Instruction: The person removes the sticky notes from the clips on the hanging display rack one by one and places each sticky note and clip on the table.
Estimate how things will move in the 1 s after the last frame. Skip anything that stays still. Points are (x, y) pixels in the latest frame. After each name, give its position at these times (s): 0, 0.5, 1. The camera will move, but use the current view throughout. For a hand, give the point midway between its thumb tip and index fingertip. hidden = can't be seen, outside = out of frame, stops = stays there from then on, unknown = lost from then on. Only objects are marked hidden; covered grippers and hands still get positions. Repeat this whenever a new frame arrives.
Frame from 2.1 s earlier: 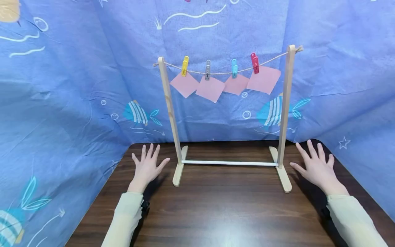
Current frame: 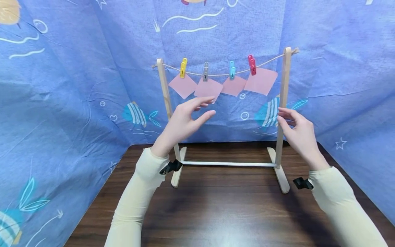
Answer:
left hand: (215, 105) (242, 79) (258, 59)
right hand: (280, 112) (270, 104) (266, 101)

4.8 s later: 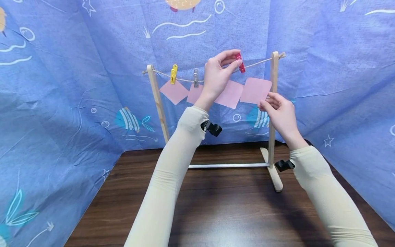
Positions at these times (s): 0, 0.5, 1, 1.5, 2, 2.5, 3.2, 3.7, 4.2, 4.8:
red clothespin: (241, 64) (239, 61) (215, 57) (165, 56) (124, 76) (130, 104) (138, 132) (145, 142) (153, 151) (159, 158)
pink sticky note: (256, 91) (256, 91) (266, 93) (280, 94) (289, 99) (289, 110) (289, 131) (287, 142) (286, 149) (284, 157)
left hand: (243, 55) (240, 52) (215, 48) (163, 48) (123, 66) (128, 96) (137, 126) (145, 140) (153, 151) (159, 159)
right hand: (262, 95) (263, 95) (273, 97) (287, 99) (299, 102) (302, 112) (304, 133) (300, 144) (300, 151) (297, 158)

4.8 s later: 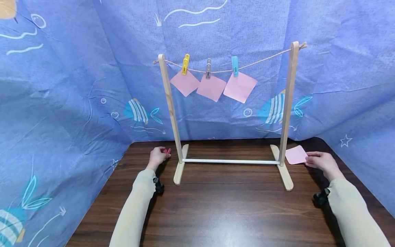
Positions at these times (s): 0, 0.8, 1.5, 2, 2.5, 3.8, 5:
left hand: (167, 153) (167, 153) (167, 154) (166, 153) (157, 153) (162, 111) (227, 75)
right hand: (311, 157) (306, 162) (305, 162) (304, 161) (308, 156) (307, 106) (243, 101)

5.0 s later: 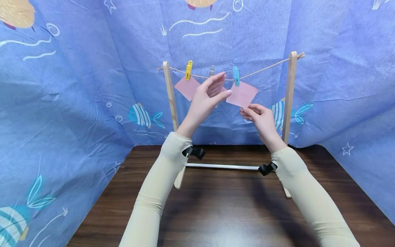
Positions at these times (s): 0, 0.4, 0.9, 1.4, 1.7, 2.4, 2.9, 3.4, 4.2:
light blue clothespin: (236, 76) (236, 76) (236, 75) (236, 74) (236, 70) (213, 60) (168, 57) (124, 87) (130, 152)
pink sticky note: (243, 95) (243, 93) (243, 92) (244, 91) (243, 93) (255, 92) (280, 86) (314, 92) (331, 134)
left hand: (228, 82) (237, 67) (238, 69) (236, 68) (235, 63) (210, 53) (164, 51) (124, 83) (128, 150)
right hand: (244, 107) (246, 104) (247, 103) (247, 103) (249, 103) (259, 102) (282, 98) (316, 106) (335, 146)

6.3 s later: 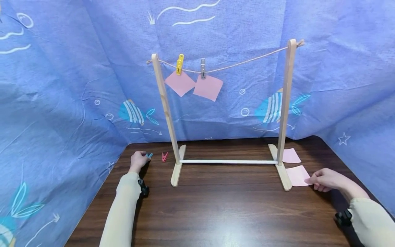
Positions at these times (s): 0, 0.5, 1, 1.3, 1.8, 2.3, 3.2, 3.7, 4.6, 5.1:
pink sticky note: (298, 176) (298, 177) (299, 178) (306, 182) stops
left hand: (146, 157) (146, 157) (143, 158) (138, 155) (136, 134) (150, 120) (184, 84) (202, 61) (208, 64) (207, 63)
right hand: (314, 185) (310, 184) (317, 180) (317, 170) (308, 140) (280, 121) (233, 97) (222, 90) (211, 97) (213, 95)

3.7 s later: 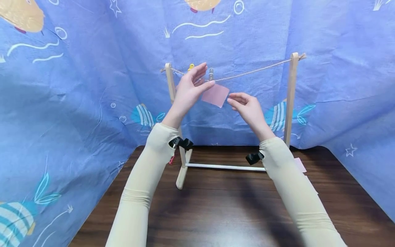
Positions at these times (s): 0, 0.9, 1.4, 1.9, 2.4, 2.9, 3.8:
clear gray clothespin: (211, 75) (213, 76) (211, 75) (209, 73) (208, 70) (207, 69) (185, 62)
pink sticky note: (216, 95) (215, 96) (215, 95) (215, 95) (218, 95) (219, 96) (235, 94)
left hand: (211, 70) (216, 73) (215, 72) (212, 67) (210, 62) (210, 62) (188, 55)
right hand: (228, 96) (218, 103) (220, 101) (223, 101) (225, 101) (226, 102) (244, 101)

